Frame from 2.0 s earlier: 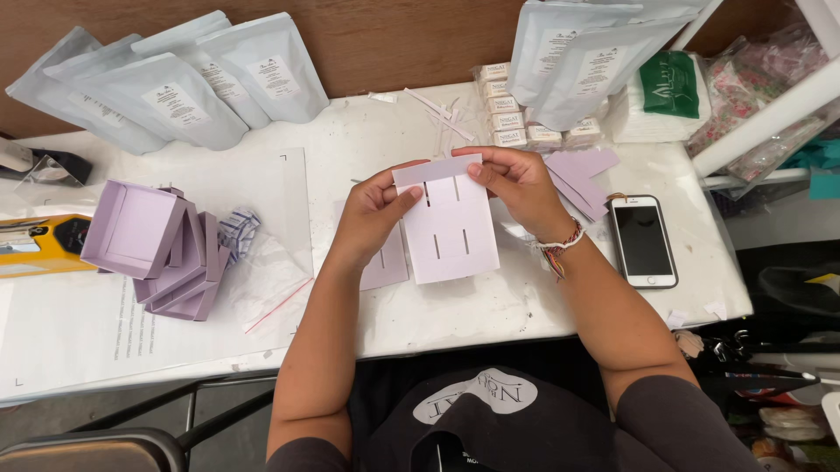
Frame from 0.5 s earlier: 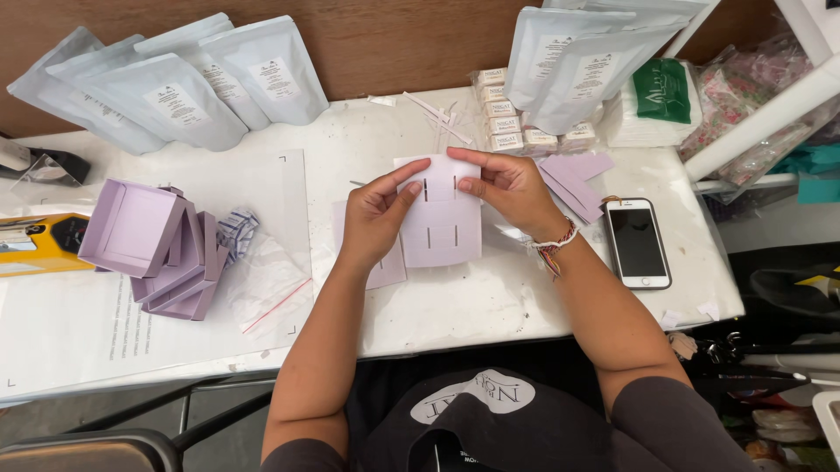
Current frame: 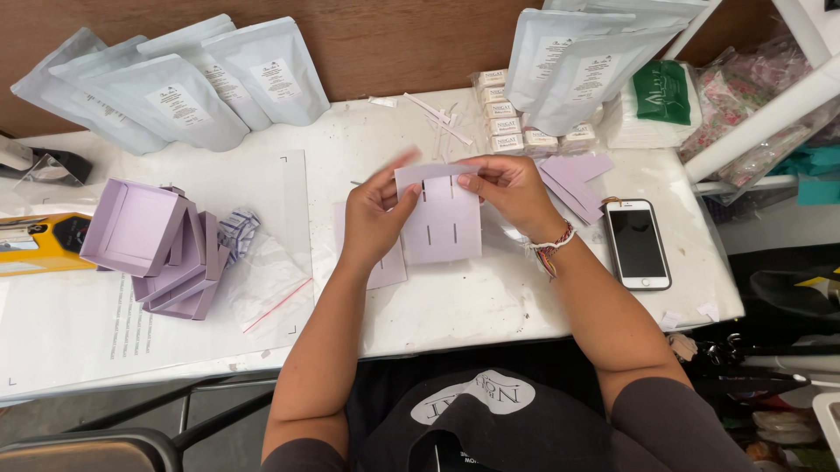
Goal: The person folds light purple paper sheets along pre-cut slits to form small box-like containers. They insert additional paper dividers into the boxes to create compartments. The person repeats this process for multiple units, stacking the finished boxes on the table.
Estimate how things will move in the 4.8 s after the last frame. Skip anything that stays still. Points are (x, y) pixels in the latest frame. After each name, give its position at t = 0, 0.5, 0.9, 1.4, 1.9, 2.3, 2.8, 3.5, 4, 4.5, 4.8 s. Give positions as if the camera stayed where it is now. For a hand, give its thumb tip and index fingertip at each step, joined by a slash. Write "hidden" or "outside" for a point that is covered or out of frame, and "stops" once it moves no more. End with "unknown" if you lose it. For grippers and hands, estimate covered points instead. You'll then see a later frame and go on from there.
light purple slotted paper sheet: (440, 215) (446, 224) (447, 226) (445, 212) (440, 211) (440, 210) (437, 213) (443, 193) (451, 227) (456, 258) (462, 240)
left hand: (416, 191)/(409, 152) (420, 201)/(426, 178) (429, 205)/(434, 194) (440, 207)/(432, 157) (440, 204)/(439, 190) (434, 205)/(434, 192) (418, 185)/(421, 183) (428, 192)/(423, 167) (404, 193)/(439, 191) (442, 230)/(452, 226) (426, 233)/(436, 200)
right hand: (459, 181)/(455, 161) (463, 185)/(452, 184) (450, 199)/(449, 193) (470, 177)/(468, 170) (443, 193)/(435, 178) (446, 192)/(441, 182) (459, 186)/(457, 181) (464, 179)/(464, 165) (469, 198)/(458, 198) (459, 232)/(458, 227) (493, 216)/(493, 216)

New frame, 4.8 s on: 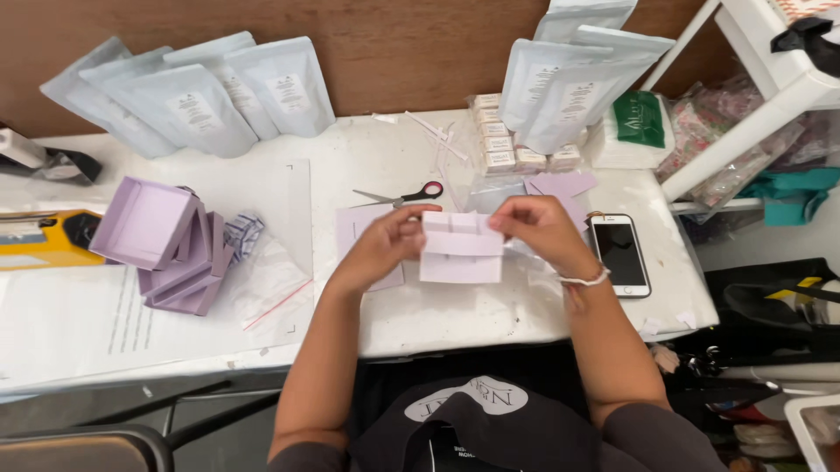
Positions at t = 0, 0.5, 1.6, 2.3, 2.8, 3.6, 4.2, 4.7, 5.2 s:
light purple slotted paper sheet: (461, 246) (450, 264) (453, 295) (454, 273) (459, 245) (451, 260) (454, 243) (445, 247) (464, 316)
left hand: (427, 238)/(437, 209) (430, 265)/(435, 255) (439, 272)/(448, 262) (434, 284)/(440, 253) (444, 278)/(447, 263) (445, 290)/(449, 285) (431, 294)/(437, 284) (439, 298)/(442, 283) (435, 321)/(459, 301)
right hand: (490, 225)/(490, 225) (470, 258)/(462, 239) (479, 263)/(480, 263) (484, 257)/(476, 248) (473, 251)/(473, 239) (471, 285)/(466, 268) (501, 277)/(525, 248) (475, 289)/(471, 281) (490, 306)/(480, 300)

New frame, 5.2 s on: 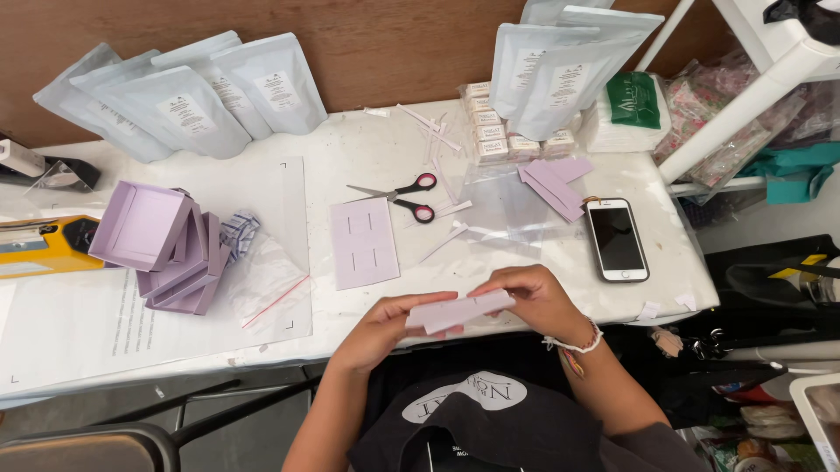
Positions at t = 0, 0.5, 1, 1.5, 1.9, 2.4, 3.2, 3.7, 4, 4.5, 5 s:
light purple slotted paper sheet: (459, 311) (475, 349) (471, 341) (464, 305) (472, 283) (438, 284) (440, 289) (450, 296) (451, 296) (398, 325) (344, 334)
light purple paper box tray: (140, 226) (140, 226) (140, 226) (140, 226) (140, 226) (140, 226) (140, 226) (140, 226) (140, 226) (122, 225) (411, 264)
left hand: (430, 316)/(454, 296) (453, 321)/(463, 322) (439, 300)/(449, 305) (438, 302)/(445, 281) (441, 291)/(447, 284) (418, 304)/(393, 259) (426, 314)/(427, 299) (443, 317)/(431, 312) (442, 319)/(432, 315) (384, 347)/(375, 350) (319, 384)/(317, 377)
right hand: (485, 300)/(475, 294) (488, 287)/(469, 296) (479, 290)/(480, 295) (479, 293)/(468, 286) (494, 285)/(507, 230) (460, 299)/(464, 246) (457, 279)/(451, 265) (460, 276)/(451, 273) (438, 251)/(428, 232) (192, 202)/(182, 221) (444, 250)/(431, 250)

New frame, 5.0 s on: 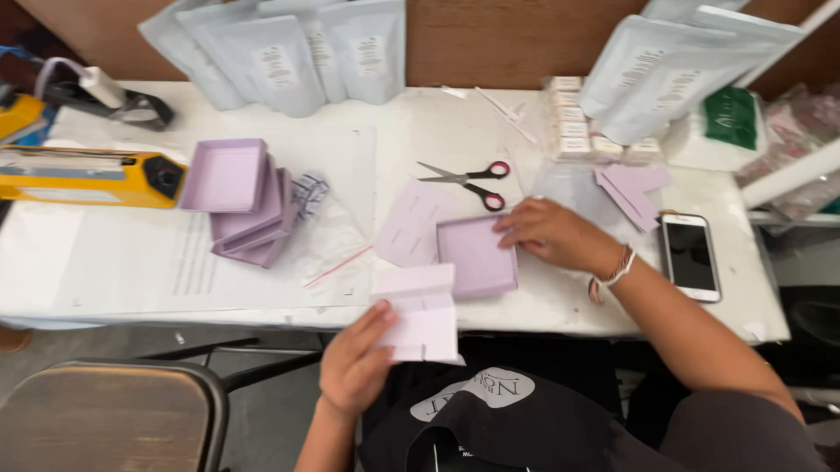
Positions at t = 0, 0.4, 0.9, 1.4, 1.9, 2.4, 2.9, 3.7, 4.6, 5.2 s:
light purple slotted paper sheet: (417, 315) (501, 283) (499, 283) (499, 280) (497, 284) (501, 286) (504, 277) (502, 284) stops
light purple paper box tray: (476, 256) (503, 273) (503, 273) (503, 273) (503, 273) (503, 273) (503, 273) (509, 278) (502, 281) (504, 284)
left hand: (390, 361)/(387, 353) (485, 312)/(480, 309) (483, 305)/(478, 305) (487, 304)/(481, 301) (483, 300)/(479, 295) (484, 293)/(489, 285) (483, 290)/(484, 285) (498, 300)/(485, 275) (469, 260)/(471, 253) (493, 306)/(493, 283)
right hand: (512, 246)/(500, 245) (537, 269)/(534, 234) (519, 268)/(517, 255) (524, 271)/(520, 249) (513, 272)/(504, 264) (518, 275)/(512, 270) (523, 293)/(522, 282) (534, 305)/(519, 282) (534, 304)/(519, 284) (522, 309)/(508, 285)

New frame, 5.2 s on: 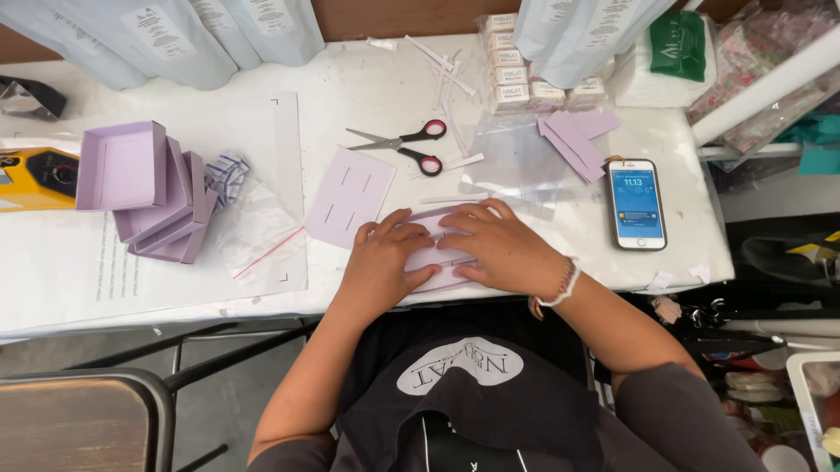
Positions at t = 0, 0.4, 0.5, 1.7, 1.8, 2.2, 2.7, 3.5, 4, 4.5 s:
light purple paper divider strip: hidden hidden hidden (569, 140) (567, 140) (527, 181) (478, 237) (457, 236) (462, 264) (467, 293)
light purple paper divider strip: hidden hidden hidden (573, 145) (571, 145) (529, 183) (487, 240) (530, 209) stops
left hand: (431, 272)/(430, 248) (432, 276)/(430, 246) (428, 278)/(424, 247) (439, 269)/(431, 243) (439, 267)/(434, 244) (465, 262)/(452, 208) (470, 248)/(470, 248) (452, 254)/(457, 236) (384, 278)/(399, 276) (465, 290)/(471, 285)
right hand: (460, 273)/(445, 249) (462, 275)/(448, 251) (466, 272)/(455, 239) (566, 141)/(579, 128) (562, 144)/(578, 129) (526, 184)/(523, 183) (497, 238)/(500, 217) (464, 250)/(462, 238) (538, 270)/(535, 271) (482, 294)/(471, 285)

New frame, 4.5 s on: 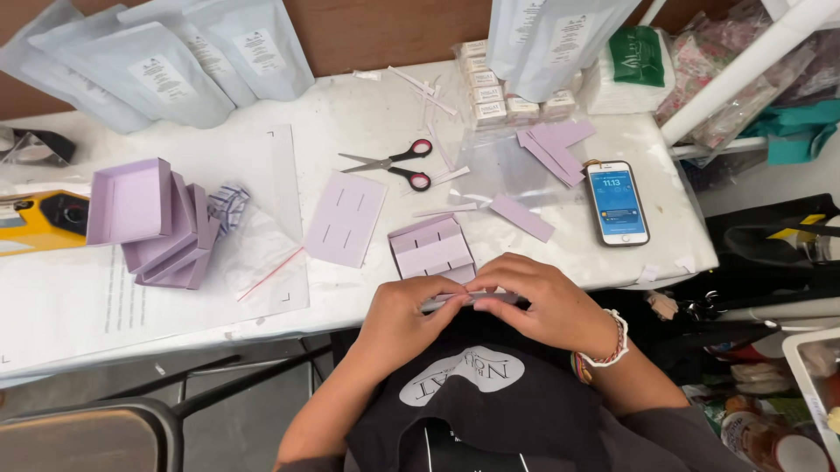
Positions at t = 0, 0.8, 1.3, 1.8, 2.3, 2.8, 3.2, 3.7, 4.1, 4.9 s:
light purple paper divider strip: (466, 300) (447, 253) (446, 250) (445, 251) (445, 252) (445, 259) (445, 257) (441, 254) (436, 243) (445, 255)
left hand: (464, 298)/(468, 293) (441, 277)/(430, 253) (446, 276)/(432, 252) (447, 275)/(432, 250) (448, 275)/(433, 250) (444, 276)/(432, 251) (442, 272)/(436, 267) (439, 271)/(435, 270) (440, 273)/(433, 268) (443, 276)/(427, 248)
right hand: (480, 300)/(469, 292) (446, 254)/(441, 239) (444, 245)/(438, 233) (445, 243)/(441, 234) (440, 241)/(445, 238) (456, 253)/(450, 230) (456, 263)/(451, 258) (456, 265)/(449, 250) (460, 280)/(442, 264) (439, 248)/(437, 247)

